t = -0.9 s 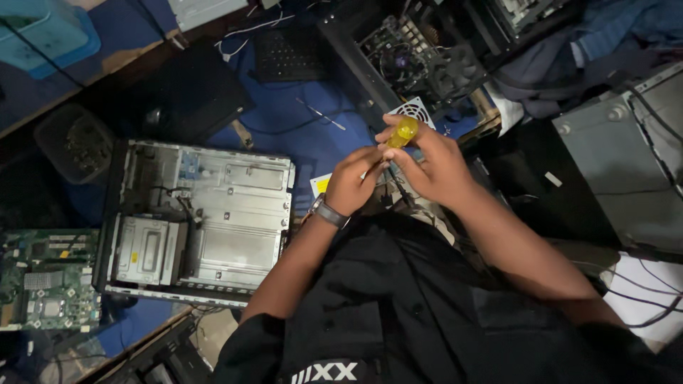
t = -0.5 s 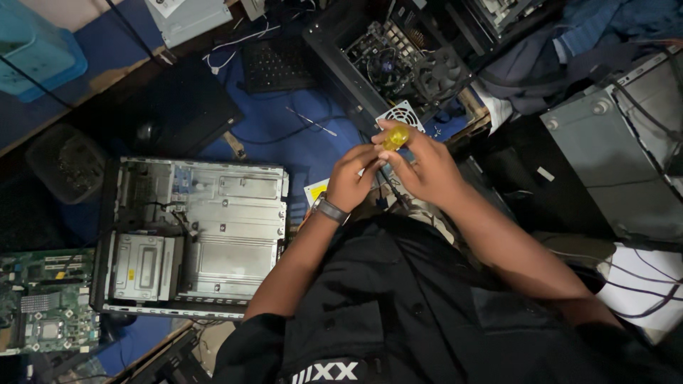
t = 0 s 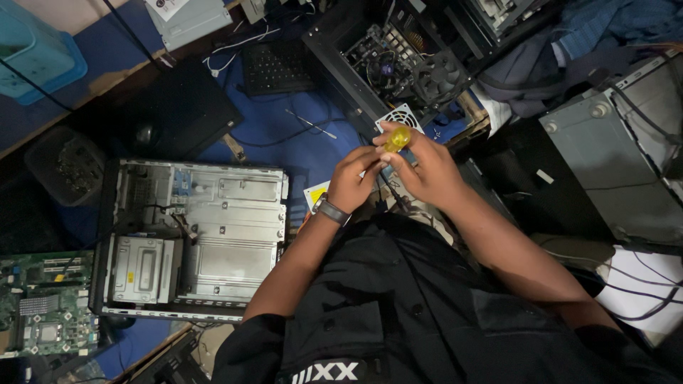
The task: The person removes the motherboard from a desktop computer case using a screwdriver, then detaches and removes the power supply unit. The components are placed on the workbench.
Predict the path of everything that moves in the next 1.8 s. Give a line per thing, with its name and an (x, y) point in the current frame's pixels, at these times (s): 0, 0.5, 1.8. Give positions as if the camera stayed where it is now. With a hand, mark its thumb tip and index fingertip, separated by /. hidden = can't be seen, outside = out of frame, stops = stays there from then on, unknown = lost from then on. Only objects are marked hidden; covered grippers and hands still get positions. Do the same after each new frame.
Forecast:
yellow-handled screwdriver: (396, 143) (398, 152) (381, 149)
left hand: (381, 164)/(384, 150) (386, 166)/(382, 157) (348, 202)/(351, 170)
right hand: (385, 156)/(384, 125) (389, 165)/(387, 129) (393, 124)/(376, 146)

